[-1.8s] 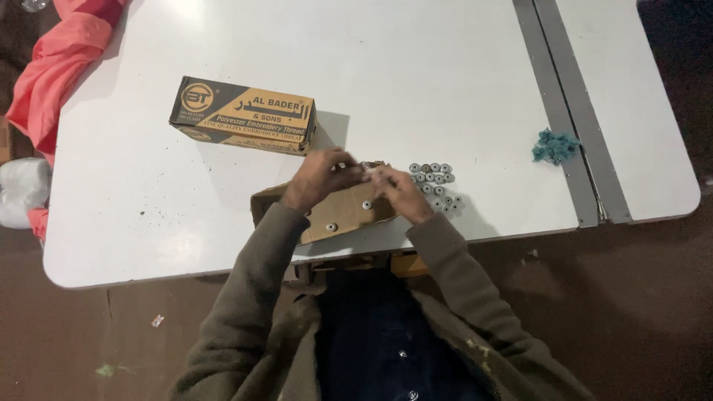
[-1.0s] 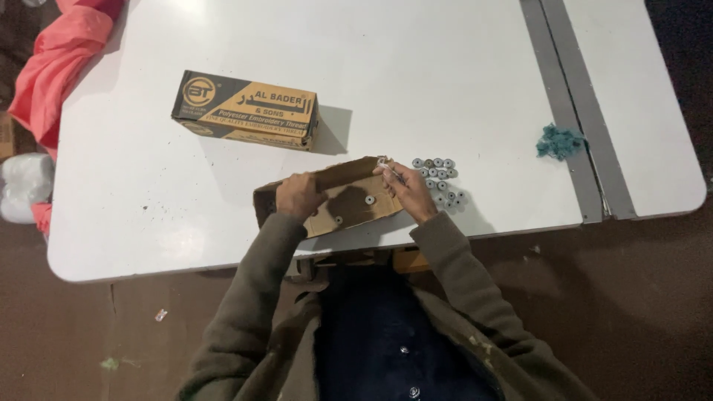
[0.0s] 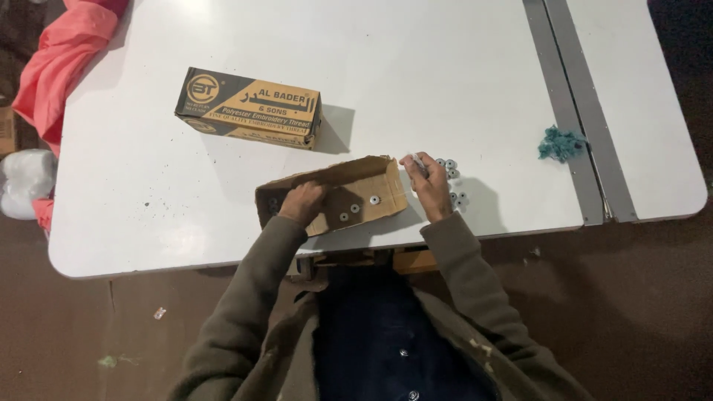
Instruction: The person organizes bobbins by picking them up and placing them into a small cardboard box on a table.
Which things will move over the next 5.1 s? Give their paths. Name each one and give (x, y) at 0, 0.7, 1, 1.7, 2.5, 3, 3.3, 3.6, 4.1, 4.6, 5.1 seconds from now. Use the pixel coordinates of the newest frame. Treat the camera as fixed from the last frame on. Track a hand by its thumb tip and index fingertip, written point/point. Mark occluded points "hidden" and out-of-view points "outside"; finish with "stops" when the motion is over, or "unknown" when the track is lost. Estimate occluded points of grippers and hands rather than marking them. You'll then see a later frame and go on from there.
open brown cardboard box: (332, 196) (332, 196) (332, 196) (332, 196) (332, 196) (332, 196) (332, 196) (332, 196) (332, 196) (341, 202) (344, 218)
wad of white thread: (418, 164) (375, 177) (374, 170) (407, 176) (387, 178) (367, 187) (383, 171) (421, 171) (393, 176) (387, 211) (382, 205)
left hand: (321, 200)/(322, 195) (362, 185)/(360, 166) (348, 185)/(356, 173) (311, 193)/(307, 199) (314, 187)/(308, 193) (366, 182)/(354, 180) (330, 182)/(330, 179) (297, 208)/(300, 202) (295, 213)/(301, 196) (342, 218)/(341, 205) (367, 199)/(361, 188)
right hand: (408, 161)/(400, 165) (360, 177)/(364, 189) (365, 169)/(366, 178) (399, 180)/(405, 169) (375, 186)/(379, 181) (346, 200)/(342, 186) (385, 170)/(375, 176) (414, 161)/(401, 164) (384, 178)/(384, 172) (389, 219)/(385, 206) (370, 216)/(371, 195)

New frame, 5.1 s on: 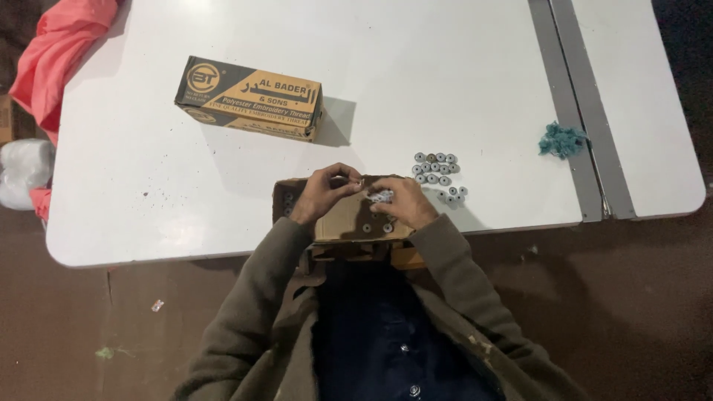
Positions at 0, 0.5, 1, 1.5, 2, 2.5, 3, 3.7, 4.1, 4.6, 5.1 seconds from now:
wad of white thread: (381, 197) (383, 182) (383, 187) (389, 181) (388, 180) (433, 169) (424, 196) (395, 191) (395, 187) (412, 182) (431, 172)
small metal bobbin: (360, 184) (367, 186) (358, 186) (364, 192) (374, 191) (369, 195) hidden hidden hidden hidden hidden
left hand: (366, 190)/(361, 179) (369, 191)/(371, 176) (359, 192)/(363, 173) (364, 197)/(368, 179) (373, 197)/(375, 184) (363, 188)/(370, 181) (314, 204)/(318, 204) (303, 216)/(299, 213) (354, 193)/(352, 181) (348, 195)/(351, 185) (345, 201)/(350, 191)
right hand: (370, 207)/(371, 187) (371, 193)/(372, 169) (373, 187)/(374, 185) (394, 175)/(393, 175) (383, 173)/(383, 173) (432, 160)/(431, 161) (413, 200)/(431, 191) (382, 191)/(397, 202) (381, 180)/(386, 195) (402, 174)/(397, 174) (421, 165)/(418, 166)

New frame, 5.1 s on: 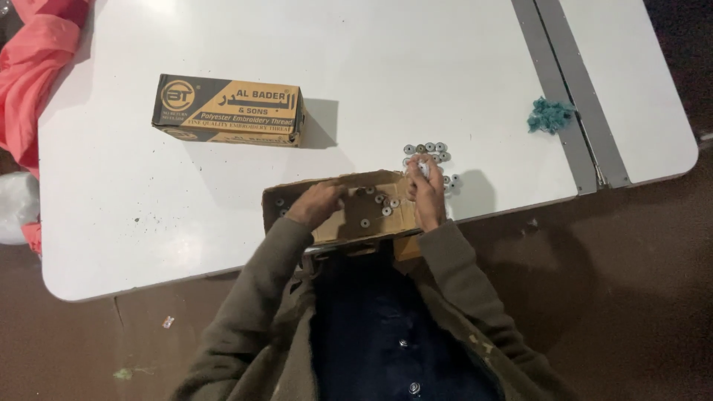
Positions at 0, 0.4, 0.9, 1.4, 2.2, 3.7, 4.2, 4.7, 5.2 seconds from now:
wad of white thread: (423, 168) (397, 181) (393, 182) (381, 190) (377, 194) (394, 188) (394, 188) (384, 207) (391, 199)
left hand: (340, 205)/(344, 194) (294, 228)/(292, 232) (297, 231)/(293, 235) (356, 195)/(352, 188) (351, 197)/(351, 186) (299, 237)/(291, 236) (304, 226)/(304, 228) (358, 204)/(355, 199) (296, 229)/(301, 221)
right hand: (413, 163)/(409, 163) (387, 173)/(385, 174) (385, 177)/(384, 177) (367, 188)/(368, 182) (364, 195)/(362, 184) (388, 181)/(376, 177) (387, 181)/(376, 178) (362, 214)/(365, 195) (371, 195)/(373, 184)

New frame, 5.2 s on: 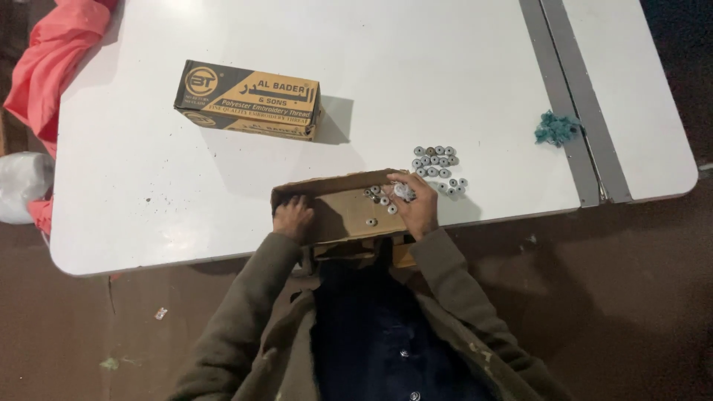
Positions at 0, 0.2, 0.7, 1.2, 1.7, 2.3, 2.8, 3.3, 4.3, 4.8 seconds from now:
wad of white thread: (403, 192) (403, 191) (404, 191) (401, 191) (392, 199) (392, 204) (405, 195) (403, 196) stops
left hand: (304, 220)/(309, 213) (307, 221)/(303, 222) (307, 225)/(302, 222) (313, 212)/(310, 221) (365, 190)/(364, 185) (364, 191)/(363, 188) (337, 206)/(335, 203) (305, 227)/(302, 208) (305, 222)/(306, 219) (356, 201)/(347, 171)
right hand: (384, 186)/(387, 176) (387, 184)/(388, 177) (388, 185)/(389, 180) (388, 183)/(386, 181) (368, 204)/(377, 187) (371, 203)/(375, 195) (391, 184)/(385, 188) (389, 184)/(385, 187) (386, 185)/(383, 188) (385, 190)/(380, 188)

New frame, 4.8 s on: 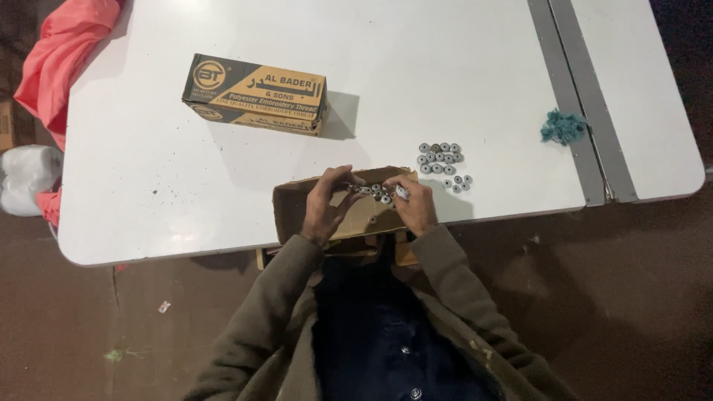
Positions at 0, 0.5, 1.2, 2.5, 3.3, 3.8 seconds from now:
wad of white thread: (402, 193) (405, 187) (411, 189) (407, 187) (408, 177) (407, 189)
small metal bobbin: (358, 188) (363, 192) (386, 172) (395, 173) (388, 168) (392, 171)
left hand: (361, 195)/(353, 164) (363, 199)/(368, 175) (391, 170)/(389, 175) (395, 176)/(392, 179) (386, 164)/(384, 172) (393, 170)/(391, 179)
right hand: (390, 185)/(385, 182) (391, 175)/(384, 177) (402, 168)/(389, 197) (403, 192)/(393, 175) (400, 171)/(386, 180) (407, 164)/(392, 190)

